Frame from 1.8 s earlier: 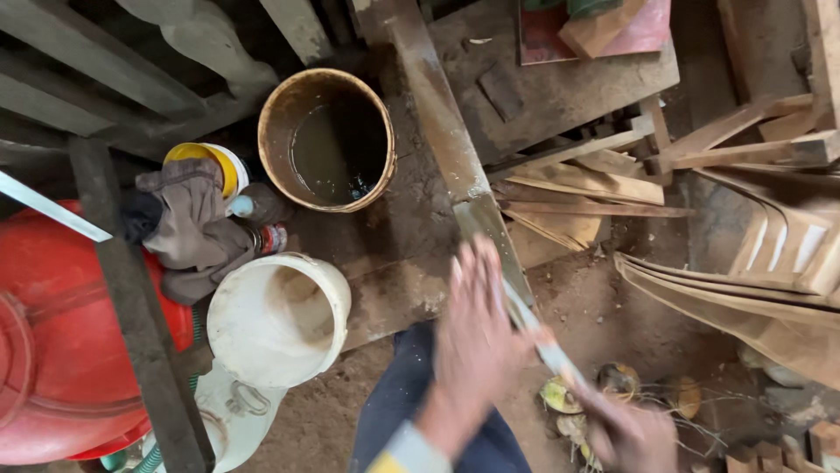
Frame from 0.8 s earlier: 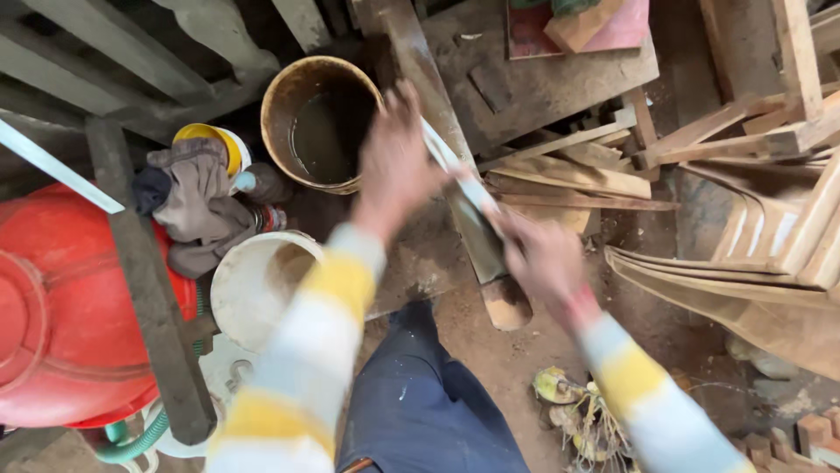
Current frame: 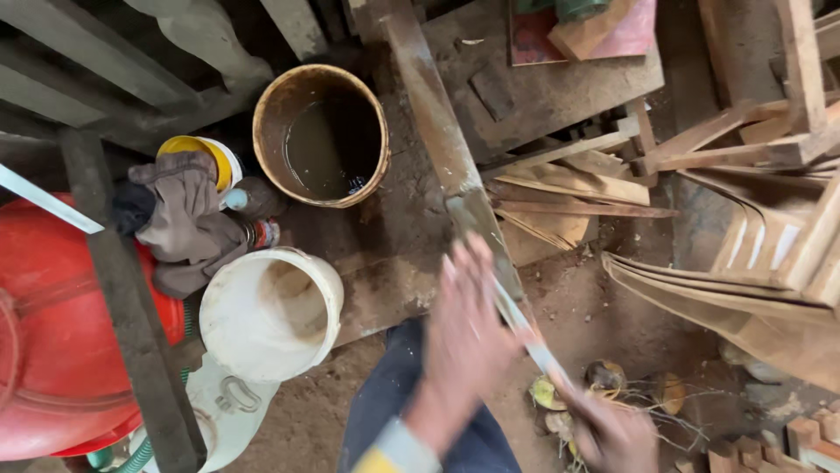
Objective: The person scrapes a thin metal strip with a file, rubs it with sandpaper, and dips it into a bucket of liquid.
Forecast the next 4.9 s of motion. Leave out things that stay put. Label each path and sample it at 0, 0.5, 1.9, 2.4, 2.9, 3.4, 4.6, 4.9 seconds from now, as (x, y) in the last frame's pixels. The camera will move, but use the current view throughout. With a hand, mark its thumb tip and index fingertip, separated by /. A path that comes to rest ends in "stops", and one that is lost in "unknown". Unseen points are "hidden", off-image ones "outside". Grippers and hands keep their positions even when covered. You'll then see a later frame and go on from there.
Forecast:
long thin steel blade: (535, 347) (495, 220) (548, 353) (496, 219) (477, 185) (528, 278) (561, 344) (490, 179)
left hand: (544, 333)/(475, 242) (492, 205)/(424, 114) (554, 337)/(485, 247) (492, 210)/(424, 114) (484, 169)/(404, 65) (510, 252)/(443, 176) (569, 326)/(505, 240) (492, 164)/(423, 58)
right hand: (579, 404)/(556, 373) (536, 279)/(525, 254) (587, 405)/(566, 375) (538, 274)/(523, 250) (517, 231)/(497, 200) (559, 332)/(550, 305) (599, 403)/(578, 375) (523, 231)/(507, 205)

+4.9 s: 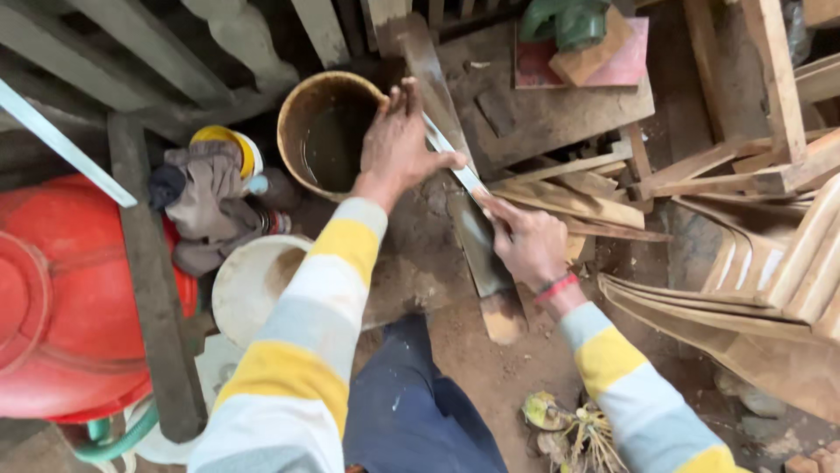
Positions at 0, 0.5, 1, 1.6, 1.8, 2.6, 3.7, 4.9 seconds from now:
long thin steel blade: (467, 179) (477, 207) (534, 343) (532, 360) (475, 214) (476, 220) (400, 160) (375, 162)
left hand: (470, 164)/(409, 67) (470, 191)/(411, 102) (542, 328)/(478, 237) (537, 331)/(469, 239) (473, 198)/(416, 118) (385, 142)/(398, 133) (341, 100)/(346, 110) (286, 107)/(287, 74)
right hand: (498, 228)/(483, 204) (516, 264)/(501, 236) (573, 402)/(548, 368) (571, 410)/(544, 372) (508, 259)/(495, 239) (565, 236)/(501, 232) (493, 221)/(461, 192) (443, 202)/(423, 155)

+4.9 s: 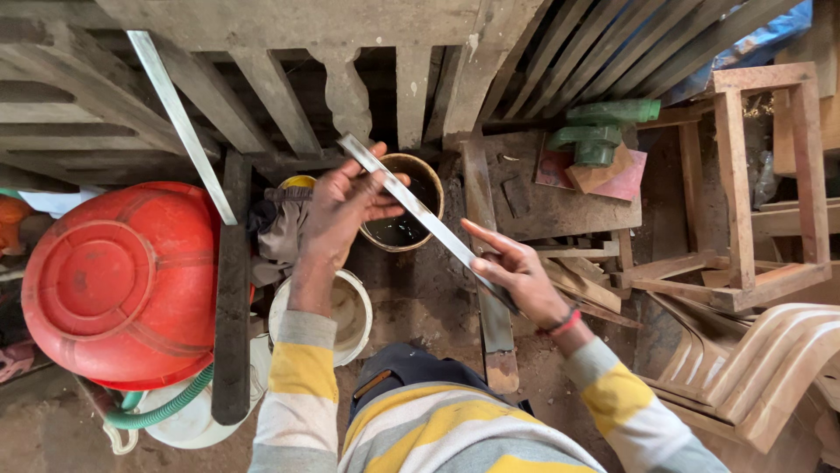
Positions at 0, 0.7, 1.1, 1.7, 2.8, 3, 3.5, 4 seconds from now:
long thin steel blade: (430, 223) hidden hidden hidden (490, 232) (521, 262) (532, 312) (530, 306)
left hand: (381, 176)/(383, 149) (376, 181)/(379, 178) (385, 182)/(387, 172) (403, 191)/(403, 181) (493, 189)/(490, 184) (547, 234)/(524, 242) (571, 295)/(557, 286) (567, 294)/(558, 289)
right hand: (473, 263)/(464, 224) (420, 205)/(417, 208) (422, 178)/(415, 182) (418, 162)/(408, 166) (543, 226)/(529, 213) (526, 291)/(517, 269) (522, 319)/(515, 312) (526, 318)/(521, 314)

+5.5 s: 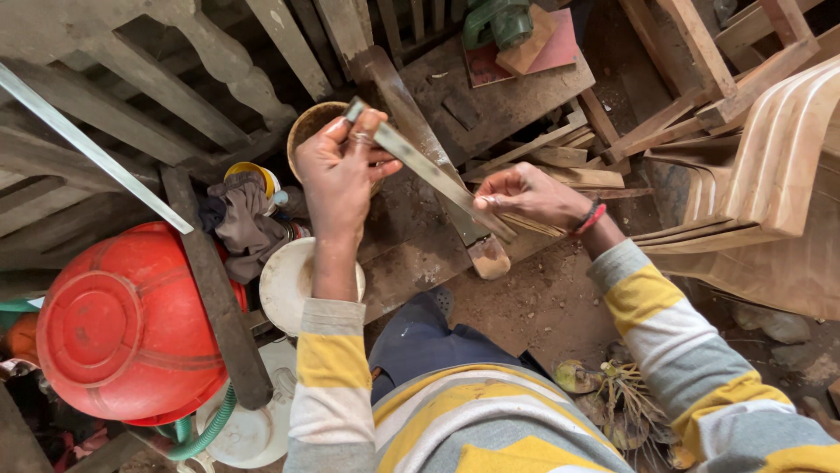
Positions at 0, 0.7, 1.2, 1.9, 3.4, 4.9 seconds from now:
long thin steel blade: (433, 172) (451, 186) (464, 190) (463, 190) (466, 200) (485, 240)
left hand: (371, 113)/(385, 116) (391, 129)/(399, 134) (396, 129)/(402, 121) (419, 147)/(417, 128) (405, 149)/(419, 153) (397, 175)/(391, 160)
right hand: (479, 205)/(478, 211) (496, 226)/(479, 207) (506, 226)/(489, 207) (504, 224)/(493, 199) (518, 239)/(497, 228) (519, 266)/(513, 271)

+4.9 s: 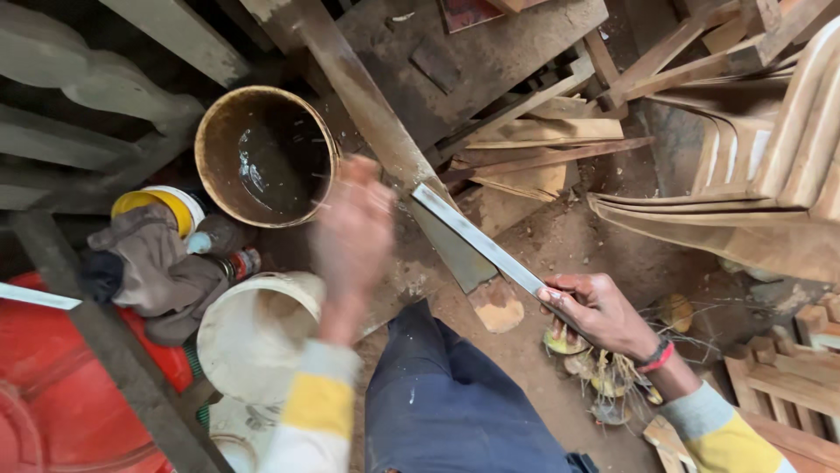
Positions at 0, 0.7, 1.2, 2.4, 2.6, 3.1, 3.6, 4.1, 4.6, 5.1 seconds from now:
long thin steel blade: (496, 256) (499, 254) (506, 284) (452, 211) (451, 194) (436, 180) (452, 213) (504, 277) (553, 346) (528, 303)
left hand: (374, 194)/(362, 169) (497, 236)/(419, 171) (504, 267)/(419, 211) (448, 200)/(359, 138) (446, 181)/(352, 100) (436, 165)/(340, 83) (438, 206)/(361, 137) (497, 273)/(413, 215) (549, 330)/(454, 260) (516, 303)/(437, 230)
right hand: (546, 296)/(534, 294) (547, 295)/(522, 265) (549, 325)/(534, 299) (506, 259)/(492, 247) (495, 232)/(472, 213) (480, 217)/(460, 194) (503, 252)/(481, 230) (558, 329)/(538, 301) (594, 370)/(560, 338) (573, 345)/(553, 321)

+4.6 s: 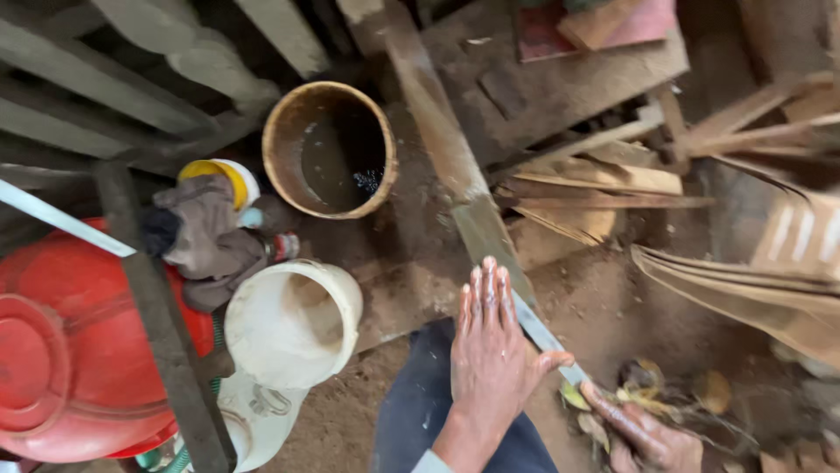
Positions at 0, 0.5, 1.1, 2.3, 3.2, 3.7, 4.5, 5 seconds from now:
long thin steel blade: (567, 367) (549, 317) (545, 328) (533, 296) (527, 264) (580, 394) (499, 218) (567, 345)
left hand: (568, 347)/(486, 255) (538, 314)/(474, 222) (533, 327)/(465, 232) (520, 279)/(460, 203) (516, 248)/(456, 172) (573, 366)/(500, 272) (489, 215)/(442, 149) (564, 339)/(500, 254)
right hand: (604, 404)/(574, 363) (587, 372)/(571, 343) (581, 381)/(568, 357) (571, 355)/(557, 330) (568, 324)/(556, 301) (617, 439)/(591, 401) (542, 275)/(525, 247) (598, 408)/(585, 366)

